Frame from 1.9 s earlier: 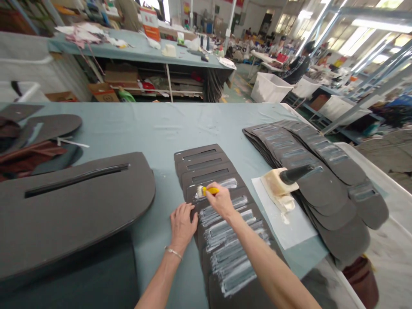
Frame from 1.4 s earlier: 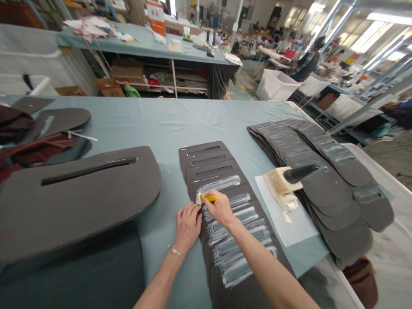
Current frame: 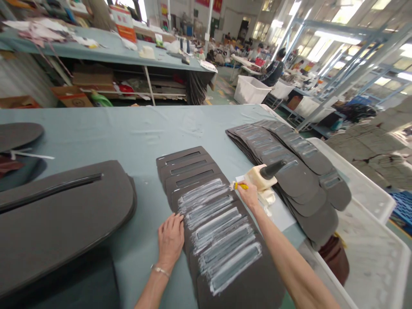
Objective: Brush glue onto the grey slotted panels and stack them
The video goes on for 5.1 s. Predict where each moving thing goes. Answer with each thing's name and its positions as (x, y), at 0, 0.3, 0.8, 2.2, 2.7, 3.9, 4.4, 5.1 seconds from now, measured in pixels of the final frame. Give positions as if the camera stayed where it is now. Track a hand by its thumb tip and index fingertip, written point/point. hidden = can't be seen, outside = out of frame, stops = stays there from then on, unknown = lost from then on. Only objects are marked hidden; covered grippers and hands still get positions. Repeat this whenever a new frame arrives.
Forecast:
yellow-handled glue brush: (240, 186) (232, 192) (193, 221) (240, 206) (212, 253) (258, 228) (274, 248) (220, 272)
left hand: (183, 224)/(185, 218) (178, 225)/(181, 218) (186, 239)/(188, 230) (191, 248)/(194, 236) (198, 267)/(197, 256) (198, 276)/(195, 258) (217, 305)/(214, 282) (204, 284)/(204, 277)
right hand: (238, 187)/(235, 187) (231, 195)/(228, 195) (201, 218)/(197, 218) (238, 209)/(235, 209) (217, 251)/(212, 251) (257, 235)/(254, 227) (268, 259)/(263, 249) (225, 269)/(222, 269)

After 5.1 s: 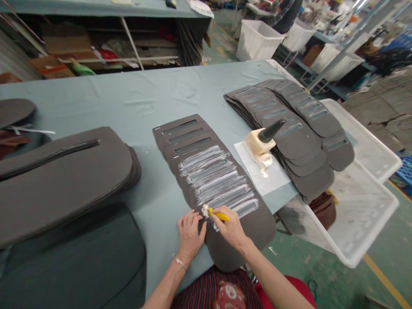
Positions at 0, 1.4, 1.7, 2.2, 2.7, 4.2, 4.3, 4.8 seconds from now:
yellow-handled glue brush: (215, 214) (287, 165) (261, 156) (176, 144) (178, 145) (199, 121) (185, 123) (167, 132)
right hand: (219, 212)/(217, 212) (287, 162)/(284, 163) (261, 155)/(260, 156) (180, 141)/(180, 141) (185, 139)/(185, 140) (198, 121)/(198, 123) (184, 123)/(185, 125) (173, 128)/(171, 129)

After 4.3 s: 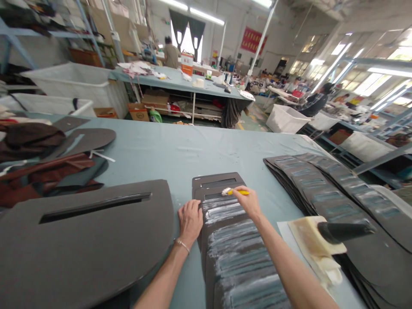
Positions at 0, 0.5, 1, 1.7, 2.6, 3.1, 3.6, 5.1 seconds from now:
yellow-handled glue brush: (235, 192) (212, 195) (245, 189) (261, 194) (387, 303) (353, 282) (221, 180) (210, 170)
right hand: (235, 192)/(233, 193) (220, 193)/(217, 192) (248, 188)/(244, 187) (267, 195)/(264, 193) (386, 293)/(380, 295) (353, 278)/(350, 280) (223, 179)/(222, 179) (211, 168)/(210, 168)

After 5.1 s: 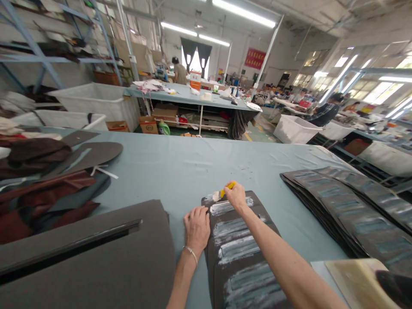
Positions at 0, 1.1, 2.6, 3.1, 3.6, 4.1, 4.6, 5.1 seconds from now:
yellow-handled glue brush: (224, 191) (260, 189) (263, 206) (233, 216) (264, 204) (232, 192) (262, 191) (259, 211)
left hand: (208, 215)/(210, 210) (208, 215)/(210, 209) (209, 229)/(213, 223) (210, 236)/(212, 226) (211, 240)/(214, 232) (209, 220)/(210, 212) (206, 220)/(208, 211) (210, 240)/(215, 232)
right hand: (225, 189)/(223, 188) (265, 187)/(263, 187) (265, 204)/(262, 204) (237, 216)/(233, 216) (269, 204)/(265, 204) (231, 193)/(229, 192) (266, 191)/(263, 190) (263, 208)/(259, 207)

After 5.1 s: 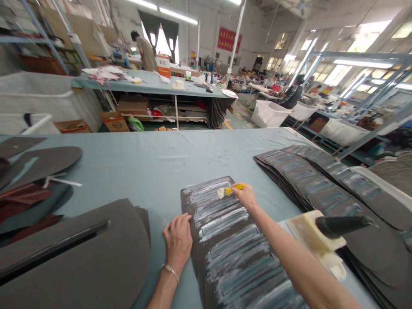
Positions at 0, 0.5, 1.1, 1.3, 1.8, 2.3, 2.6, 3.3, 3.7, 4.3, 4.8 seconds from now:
yellow-handled glue brush: (230, 191) (209, 209) (243, 192) (242, 194) (243, 202) (249, 202) (250, 202) (248, 199) (216, 230) (260, 216) (260, 225)
left hand: (188, 224)/(193, 217) (193, 235)/(197, 225) (193, 235)/(196, 225) (193, 235)/(197, 225) (194, 236)/(197, 226) (194, 235)/(196, 226) (194, 235)/(196, 226) (193, 235)/(194, 224) (199, 264)/(202, 251) stops
right hand: (233, 188)/(231, 187) (213, 208)/(209, 207) (245, 193)/(242, 193) (244, 193)/(242, 193) (245, 201)/(242, 202) (251, 202)/(248, 201) (255, 200)/(252, 200) (251, 200)/(248, 199) (219, 229)/(216, 229) (259, 218)/(255, 219) (262, 225)/(259, 223)

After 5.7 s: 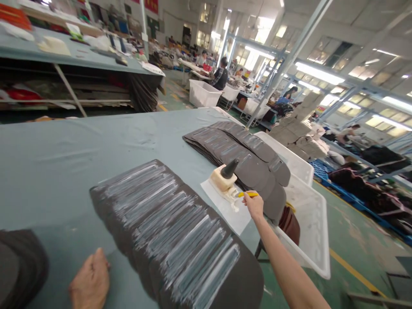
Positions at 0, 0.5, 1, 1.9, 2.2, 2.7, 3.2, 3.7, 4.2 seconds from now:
yellow-handled glue brush: (245, 195) (219, 198) (141, 208) (141, 200) (168, 184) (154, 217) (189, 196) (131, 233) (190, 189)
left hand: (101, 252)/(105, 264) (119, 243)/(117, 238) (125, 238)/(126, 232) (120, 236)/(121, 228) (121, 235)/(123, 228) (126, 251)/(129, 245) (136, 258)/(136, 251) stops
right hand: (246, 193)/(245, 194) (220, 198)/(220, 197) (149, 203)/(148, 204) (146, 200)/(144, 201) (167, 185)/(166, 185) (156, 216)/(155, 217) (185, 199)/(184, 200) (141, 223)/(138, 226) (187, 193)/(185, 193)

